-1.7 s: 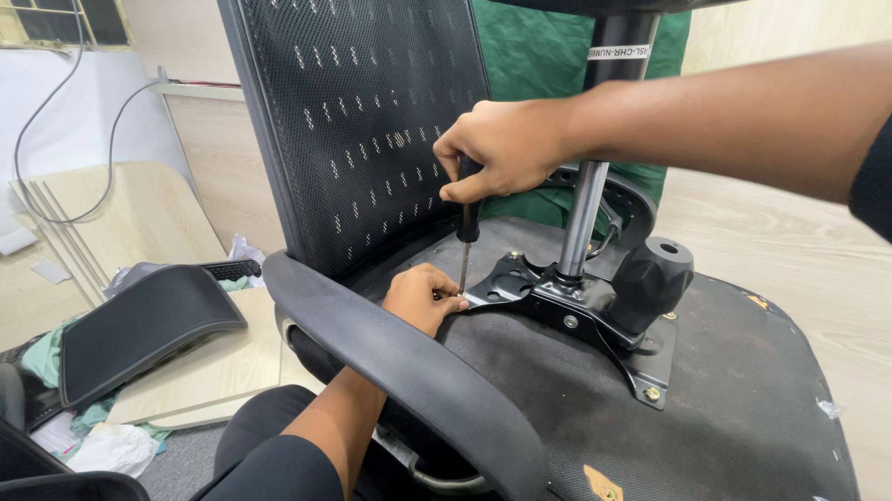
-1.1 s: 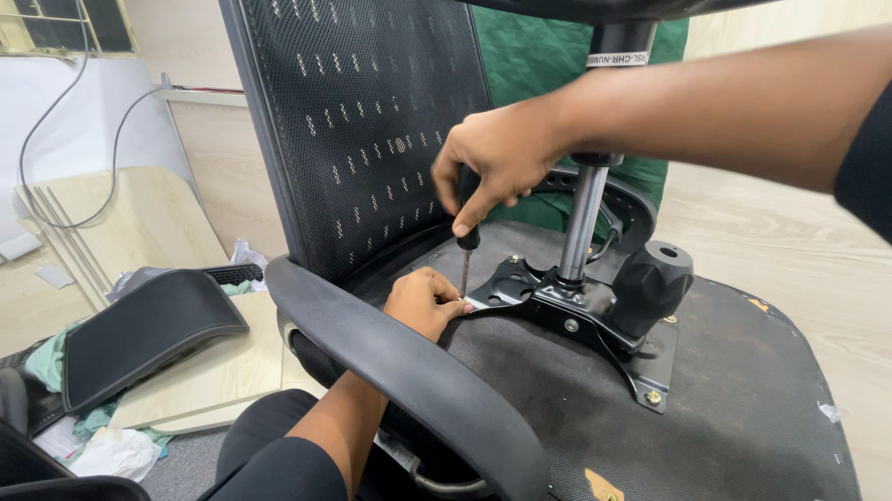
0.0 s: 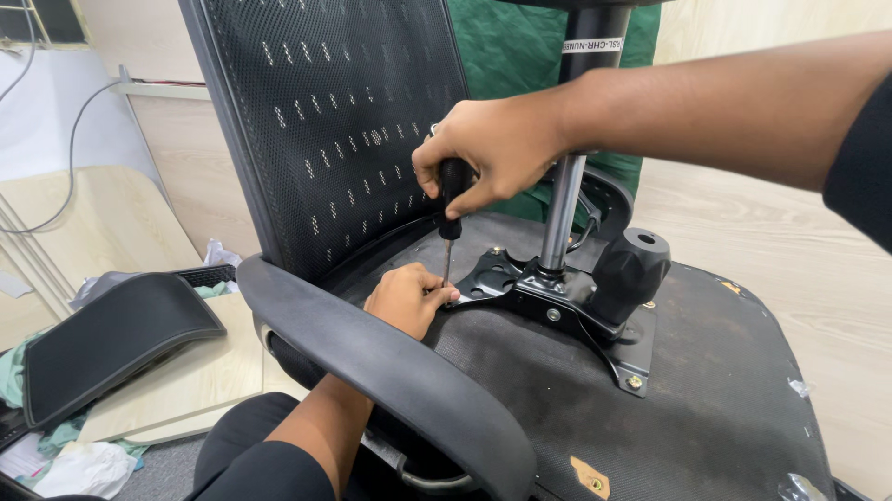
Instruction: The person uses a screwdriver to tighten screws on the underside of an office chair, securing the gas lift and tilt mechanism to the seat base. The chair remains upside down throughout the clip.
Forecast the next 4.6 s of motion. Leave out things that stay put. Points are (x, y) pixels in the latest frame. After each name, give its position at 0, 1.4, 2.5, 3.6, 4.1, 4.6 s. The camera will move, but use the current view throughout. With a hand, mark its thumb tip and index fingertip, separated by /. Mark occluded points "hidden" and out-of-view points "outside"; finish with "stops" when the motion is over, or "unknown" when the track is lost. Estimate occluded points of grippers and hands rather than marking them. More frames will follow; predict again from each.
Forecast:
black-handled screwdriver: (450, 224) (461, 222) (469, 221) (452, 216) (440, 219) (442, 214)
right hand: (438, 226)/(426, 201) (458, 214)/(467, 177) (461, 187)/(486, 190) (434, 186)/(444, 168) (401, 170)/(452, 173) (413, 167)/(444, 165)

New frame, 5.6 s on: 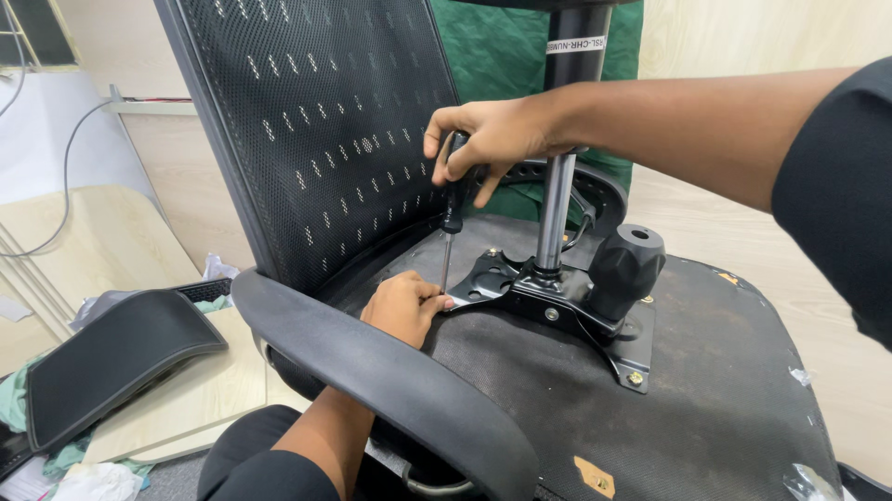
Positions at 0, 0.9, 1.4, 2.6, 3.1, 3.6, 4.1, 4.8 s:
black-handled screwdriver: (453, 216) (417, 225) (415, 226) (442, 222) (427, 223) stops
left hand: (453, 297)/(444, 298) (442, 303)/(443, 297) (421, 303)/(442, 288) (416, 308)/(442, 283) (419, 309)/(442, 285) (442, 303)/(439, 289) (450, 303)/(433, 300) (416, 303)/(428, 282)
right hand: (443, 177)/(434, 164) (389, 208)/(391, 189) (386, 194)/(380, 172) (420, 185)/(435, 164) (391, 192)/(405, 171) (414, 188)/(418, 175) (394, 177)/(425, 161) (391, 199)/(410, 168)

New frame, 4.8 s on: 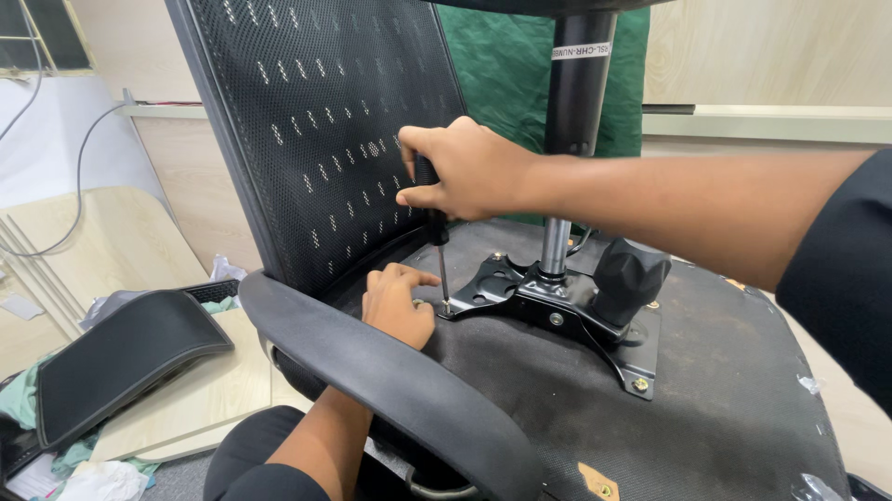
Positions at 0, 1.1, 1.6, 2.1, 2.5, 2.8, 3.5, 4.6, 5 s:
black-handled screwdriver: (438, 227) (453, 227) (436, 226) (440, 228) (445, 228) (451, 228) (441, 227) (442, 240) (427, 243)
left hand: (422, 307)/(435, 286) (424, 309)/(445, 295) (426, 311)/(450, 298) (453, 296)/(446, 299) (451, 297)/(451, 298) (452, 303)/(453, 296) (457, 306)/(448, 302) stops
right hand: (399, 204)/(417, 173) (448, 187)/(431, 160) (395, 188)/(419, 155) (418, 194)/(416, 187) (423, 200)/(433, 181) (435, 189)/(450, 167) (415, 189)/(417, 162) (447, 247)/(448, 222) (439, 251)/(433, 233)

